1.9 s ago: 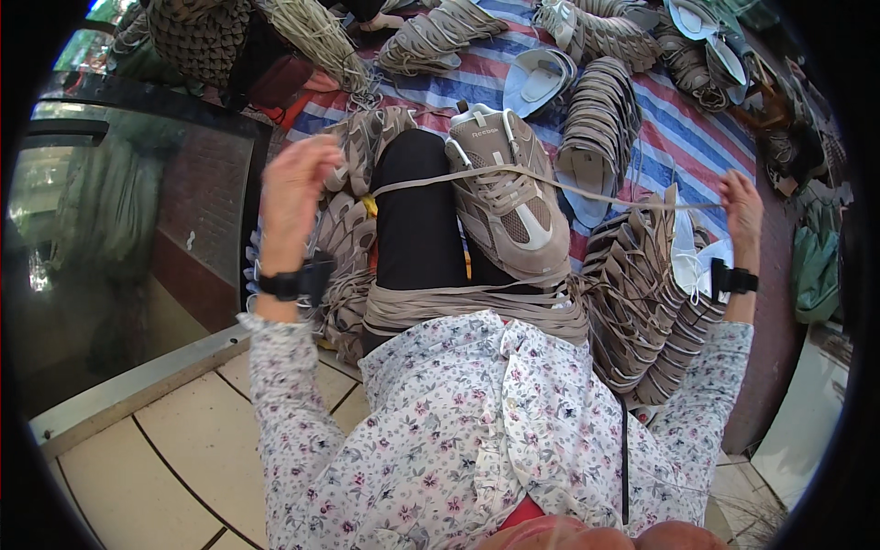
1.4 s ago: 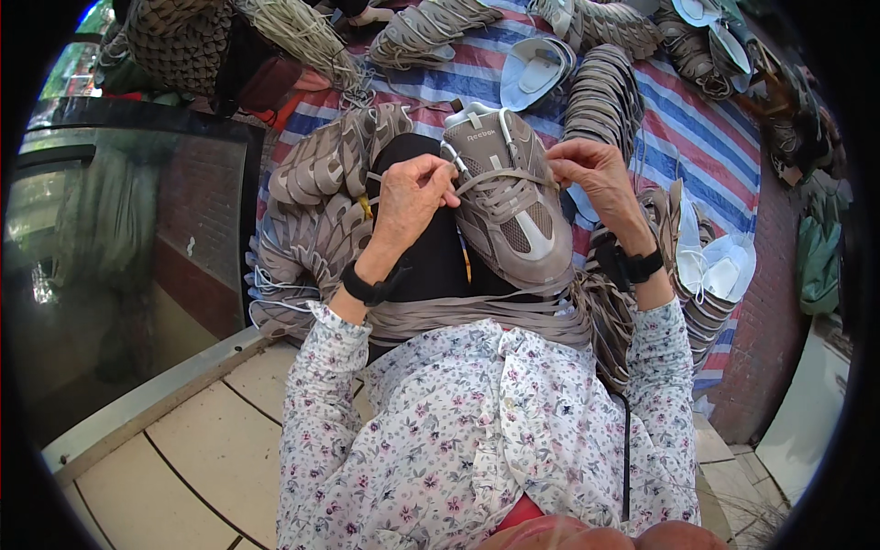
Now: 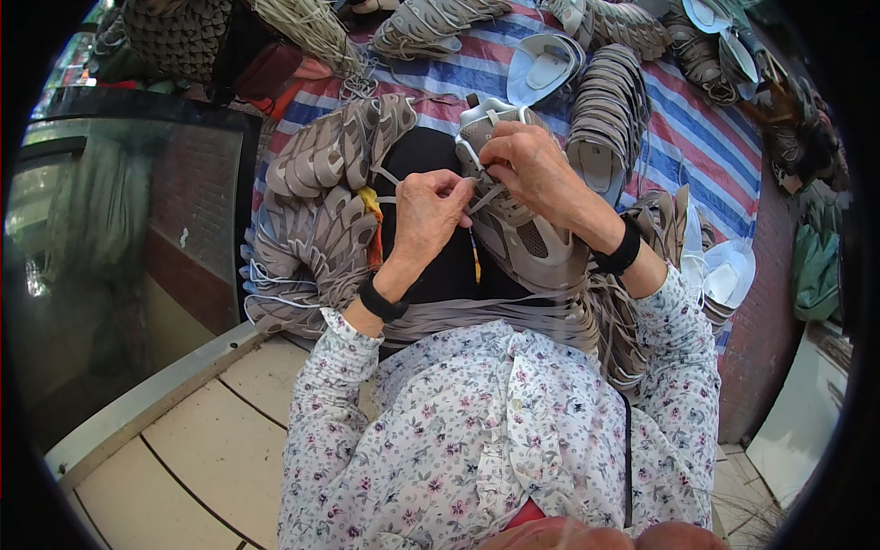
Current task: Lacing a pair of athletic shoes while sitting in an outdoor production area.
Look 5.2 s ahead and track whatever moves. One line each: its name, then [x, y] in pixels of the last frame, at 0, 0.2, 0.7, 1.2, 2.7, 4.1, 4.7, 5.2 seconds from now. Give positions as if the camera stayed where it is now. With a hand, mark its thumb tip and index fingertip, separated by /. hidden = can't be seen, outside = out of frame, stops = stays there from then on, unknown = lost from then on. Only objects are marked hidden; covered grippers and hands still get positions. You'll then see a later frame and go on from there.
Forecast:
flat taupe shoelace: [488, 195] [489, 194] [489, 194] [514, 175] [517, 184] [507, 183] [498, 173] [502, 174]
left hand: [473, 178]/[471, 191] [478, 177]/[470, 190] [472, 178]/[469, 190] [460, 150]/[464, 146] [482, 220]/[482, 230] [412, 211]/[425, 225] [328, 162]/[342, 156] [298, 170]/[312, 160]
right hand: [494, 166]/[488, 158] [497, 166]/[488, 157] [494, 173]/[487, 167] [579, 109]/[586, 109] [581, 127]/[575, 124] [569, 177]/[566, 172] [533, 191]/[537, 183] [588, 190]/[588, 189]

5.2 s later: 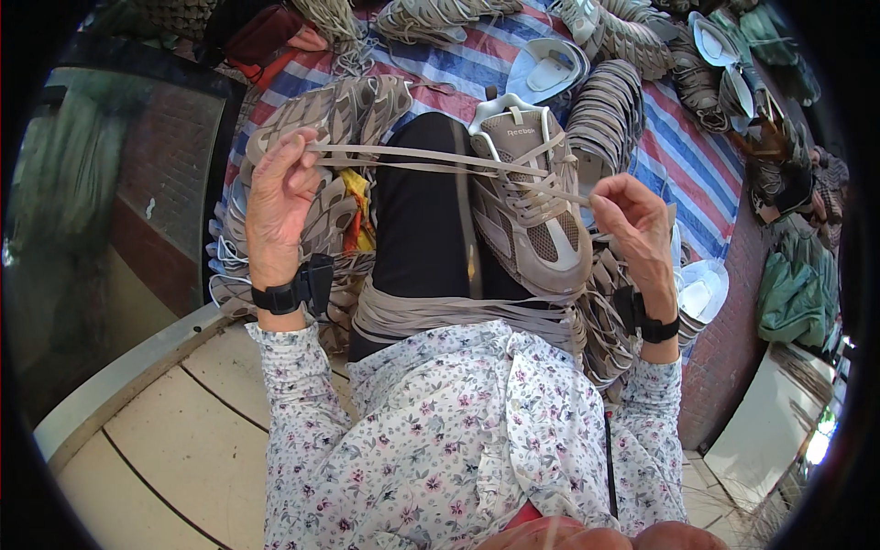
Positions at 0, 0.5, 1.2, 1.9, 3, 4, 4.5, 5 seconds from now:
flat taupe shoelace: [517, 172] [538, 175] [513, 166] [503, 158] [535, 202] [540, 195] [539, 199] [463, 200]
left hand: [293, 140]/[310, 130] [272, 101]/[293, 86] [317, 74]/[333, 57] [339, 145]/[347, 134] [453, 199]/[470, 224] [260, 325]/[267, 324] [513, 233]/[494, 229] [416, 216]/[414, 239]
right hand: [595, 199]/[595, 199] [777, 220]/[770, 195] [565, 196]/[559, 181] [538, 194]/[539, 189] [451, 422]/[443, 407] [447, 360]/[440, 350] [407, 389]/[415, 380] [498, 221]/[491, 210]

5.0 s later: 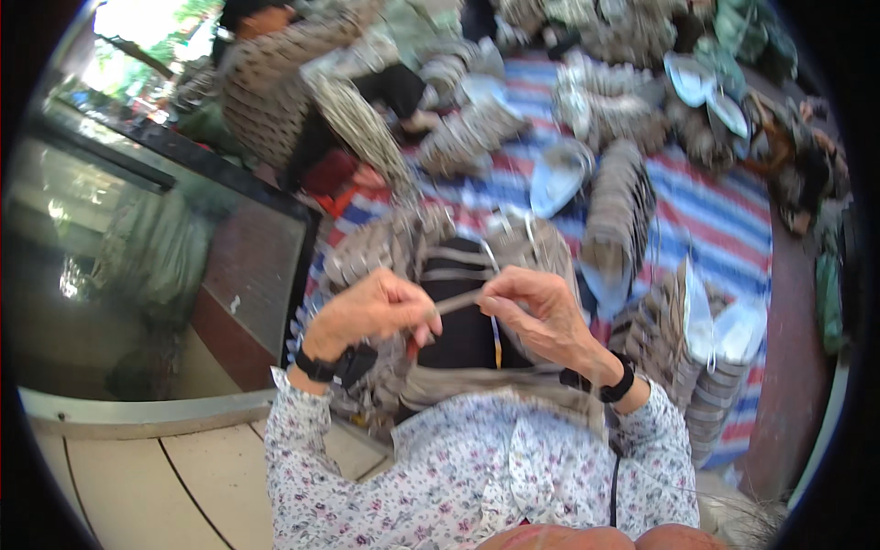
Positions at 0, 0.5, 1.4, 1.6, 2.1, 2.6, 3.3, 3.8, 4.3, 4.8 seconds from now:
taupe and white sneaker upper: [529, 250] [529, 250] [529, 250] [529, 250] [529, 250] [514, 293] [526, 304] [527, 307] [525, 293] [526, 292]
flat taupe shoelace: [461, 300] [403, 325] [478, 287] [504, 281] [498, 293] [511, 294] [505, 293] [509, 295] [527, 276] [528, 281]
left hand: [430, 313]/[433, 330] [366, 343]/[381, 351] [380, 362]/[387, 369] [397, 372]/[403, 374] [494, 313]/[504, 307] [500, 300]/[503, 313] [501, 294]/[497, 307] [498, 296]/[497, 310] [522, 302]/[510, 297] [500, 299]/[495, 295]
right hand: [484, 310]/[480, 304] [405, 312]/[395, 314] [528, 251]/[531, 254] [552, 255]/[554, 257] [505, 292]/[510, 290] [526, 289]/[525, 286] [515, 289]/[506, 283] [518, 291]/[513, 287] [599, 192]/[592, 196] [681, 168]/[687, 174]

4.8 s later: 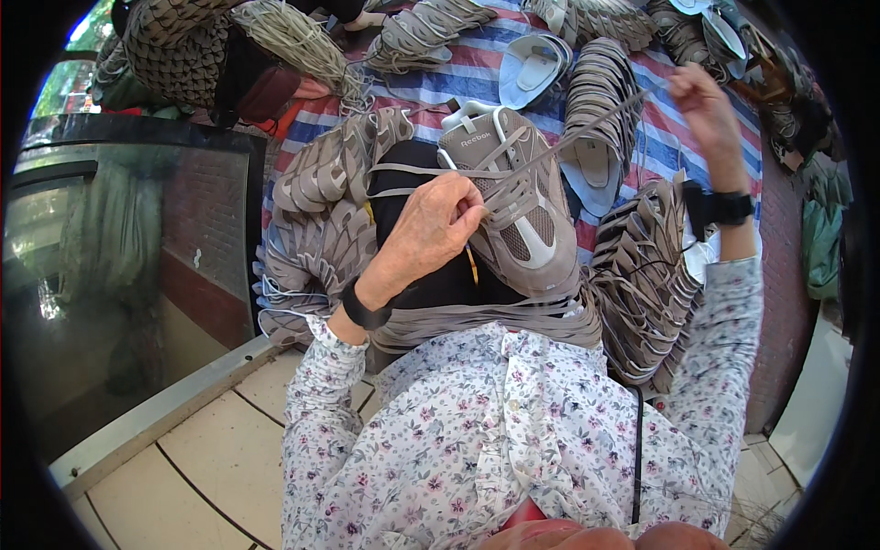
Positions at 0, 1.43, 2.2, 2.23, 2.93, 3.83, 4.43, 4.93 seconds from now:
flat taupe shoelace: [509, 183] [513, 179] [517, 177] [518, 176] [509, 193] [499, 175] [496, 172] [481, 173]
left hand: [477, 208]/[470, 203] [502, 159]/[503, 152] [505, 168]/[509, 155] [506, 168]/[509, 156] [504, 159]/[499, 160] [338, 170]/[340, 168] [230, 247]/[231, 246] [126, 289]/[123, 286]
right hand: [687, 71]/[694, 78] [529, 157]/[527, 151] [525, 163]/[523, 142] [524, 163]/[522, 142] [518, 183]/[524, 168] [530, 156]/[530, 152] [533, 154]/[531, 150] [536, 142]/[529, 142]

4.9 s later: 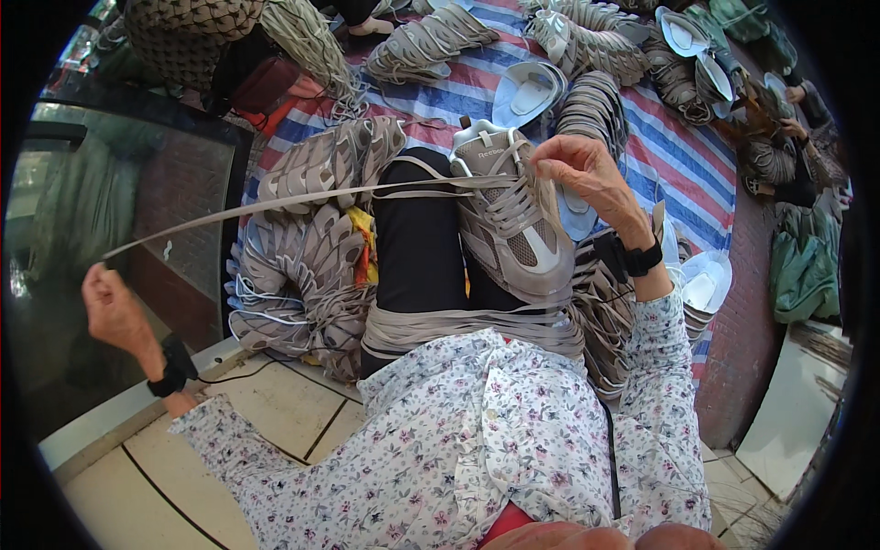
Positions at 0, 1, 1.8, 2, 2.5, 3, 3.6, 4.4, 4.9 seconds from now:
taupe and white sneaker upper: [510, 213] [508, 214] [508, 214] [510, 215] [520, 213] [528, 248] [507, 245] [507, 245] [509, 220]
flat taupe shoelace: [495, 186] [515, 208] [497, 199] [500, 200] [479, 204] [431, 256] [402, 267] [473, 226] [498, 219]
left hand: [103, 269]/[100, 266] outside [463, 179]/[467, 171] [461, 192]/[462, 189] [333, 310]/[349, 308] [358, 338]/[366, 331] [319, 333]/[326, 337] [453, 223]/[461, 222] [478, 212]/[473, 229]
right hand: [542, 164]/[534, 163] [502, 156]/[500, 149] [519, 167]/[515, 164] [521, 167]/[516, 165] [476, 162]/[465, 161] [450, 227]/[443, 230] [426, 243]/[425, 238] [471, 208]/[474, 202] [512, 194]/[512, 185]

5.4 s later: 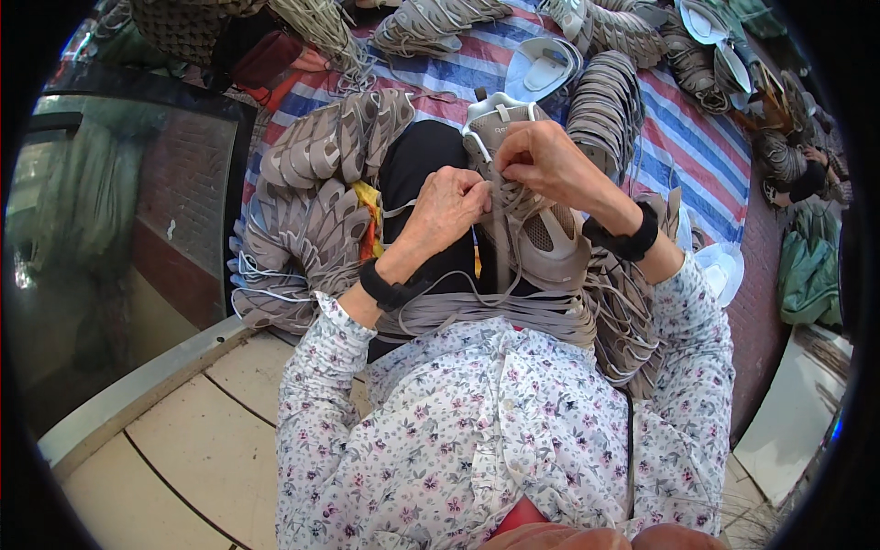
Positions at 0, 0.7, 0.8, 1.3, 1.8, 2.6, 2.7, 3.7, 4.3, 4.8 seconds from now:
flat taupe shoelace: [500, 192] [506, 196] [500, 204] [525, 175] [527, 167] [521, 168] [525, 167] [530, 173] stops
left hand: [488, 183]/[479, 206] [485, 178]/[479, 199] [479, 180]/[476, 195] [482, 159]/[495, 150] [506, 178]/[500, 175] [476, 173]/[482, 167] [474, 166]/[483, 160] [512, 167]/[509, 155] [538, 157]/[542, 156] [515, 140]/[525, 146]
right hand: [508, 173]/[502, 166] [503, 179]/[498, 172] [499, 187]/[494, 175] [587, 100]/[577, 88] [552, 151]/[544, 133] [692, 56]/[694, 54] [689, 56]/[691, 55] [542, 172]/[534, 169] [544, 145]/[537, 145] [583, 127]/[561, 114]

